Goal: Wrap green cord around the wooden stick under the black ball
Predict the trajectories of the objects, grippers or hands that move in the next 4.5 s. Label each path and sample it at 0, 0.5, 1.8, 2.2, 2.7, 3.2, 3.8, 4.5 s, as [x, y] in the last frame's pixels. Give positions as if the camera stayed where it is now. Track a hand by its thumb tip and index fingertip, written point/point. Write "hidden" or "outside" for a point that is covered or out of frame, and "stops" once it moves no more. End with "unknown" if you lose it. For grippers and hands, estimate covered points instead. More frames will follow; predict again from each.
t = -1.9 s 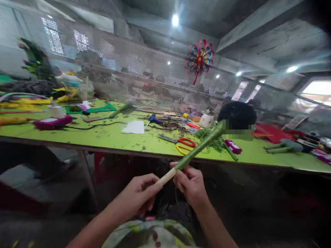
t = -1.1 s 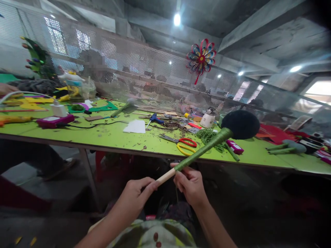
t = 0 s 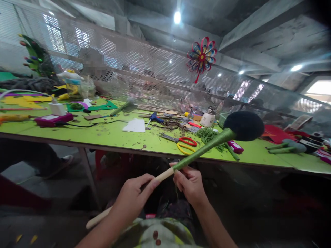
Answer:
left hand: [159, 182]/[158, 187] [162, 187]/[161, 187] [160, 186]/[160, 200] [158, 181]/[156, 187] [160, 180]/[157, 199] [167, 188]/[163, 190] [161, 183]/[159, 187] [161, 182]/[162, 214]

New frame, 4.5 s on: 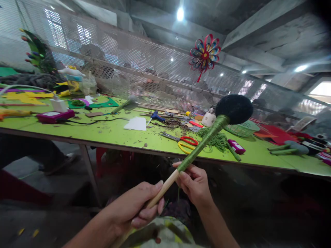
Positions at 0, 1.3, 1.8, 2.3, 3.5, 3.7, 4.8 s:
left hand: [163, 181]/[163, 213] [164, 187]/[164, 197] [162, 183]/[161, 184] [165, 181]/[165, 207] [164, 186]/[164, 185] [167, 185]/[166, 201] [165, 189]/[166, 203]

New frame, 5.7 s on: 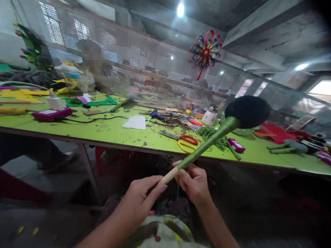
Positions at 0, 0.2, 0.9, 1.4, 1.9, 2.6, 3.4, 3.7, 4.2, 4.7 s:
wooden stick with black ball: [191, 158] [192, 160] [192, 158] [189, 159] [190, 160] [189, 157] [188, 158] [189, 157] [185, 159] [181, 157]
left hand: [167, 186]/[168, 185] [163, 185]/[167, 200] [165, 180]/[165, 198] [166, 183]/[167, 197] [164, 179]/[167, 200] [166, 181]/[167, 183] [166, 182]/[167, 199] [166, 181]/[166, 186] [165, 179]/[167, 197] [164, 177]/[163, 197]

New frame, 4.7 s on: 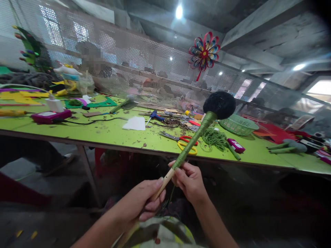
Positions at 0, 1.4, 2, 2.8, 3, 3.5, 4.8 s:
wooden stick with black ball: [181, 158] [180, 157] [180, 158] [178, 156] [176, 149] [176, 147] [174, 154]
green cord strand: [173, 189] [171, 187] [171, 187] [171, 186] [170, 186] [168, 182] [170, 182]
left hand: [164, 178]/[163, 199] [161, 179]/[164, 194] [161, 179]/[164, 192] [164, 176]/[166, 191] [164, 177]/[165, 178] [158, 176]/[156, 174] [162, 178]/[164, 169]
right hand: [175, 169]/[170, 164] [174, 167]/[168, 163] [174, 168]/[168, 164] [173, 167]/[168, 161] [172, 166]/[168, 161] [168, 170]/[165, 163] [172, 170]/[169, 174]

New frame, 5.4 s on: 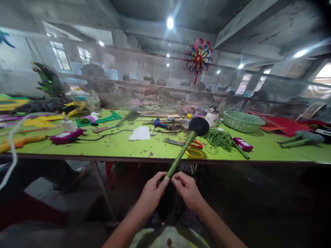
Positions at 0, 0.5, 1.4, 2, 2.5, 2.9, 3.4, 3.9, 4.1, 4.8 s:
wooden stick with black ball: [179, 157] [178, 166] [170, 170] [171, 171] [173, 175] [173, 170] [172, 169] [169, 168] [169, 170] [169, 172]
green cord strand: [174, 189] [168, 194] [159, 194] [159, 195] [161, 197] [162, 198] [166, 194] [164, 195] [165, 197] [164, 198]
left hand: [171, 179]/[171, 178] [170, 187]/[167, 194] [156, 190]/[158, 187] [156, 193]/[160, 187] [159, 193]/[161, 193] [161, 188]/[161, 199] [157, 196]/[158, 191] [158, 192]/[161, 198] stops
right hand: [173, 181]/[173, 185] [168, 191]/[171, 197] [157, 202]/[151, 196] [156, 201]/[153, 193] [159, 201]/[157, 198] [160, 194]/[157, 192] [164, 179]/[164, 184] [162, 178]/[160, 179] [164, 178]/[160, 178] [168, 177]/[161, 176]

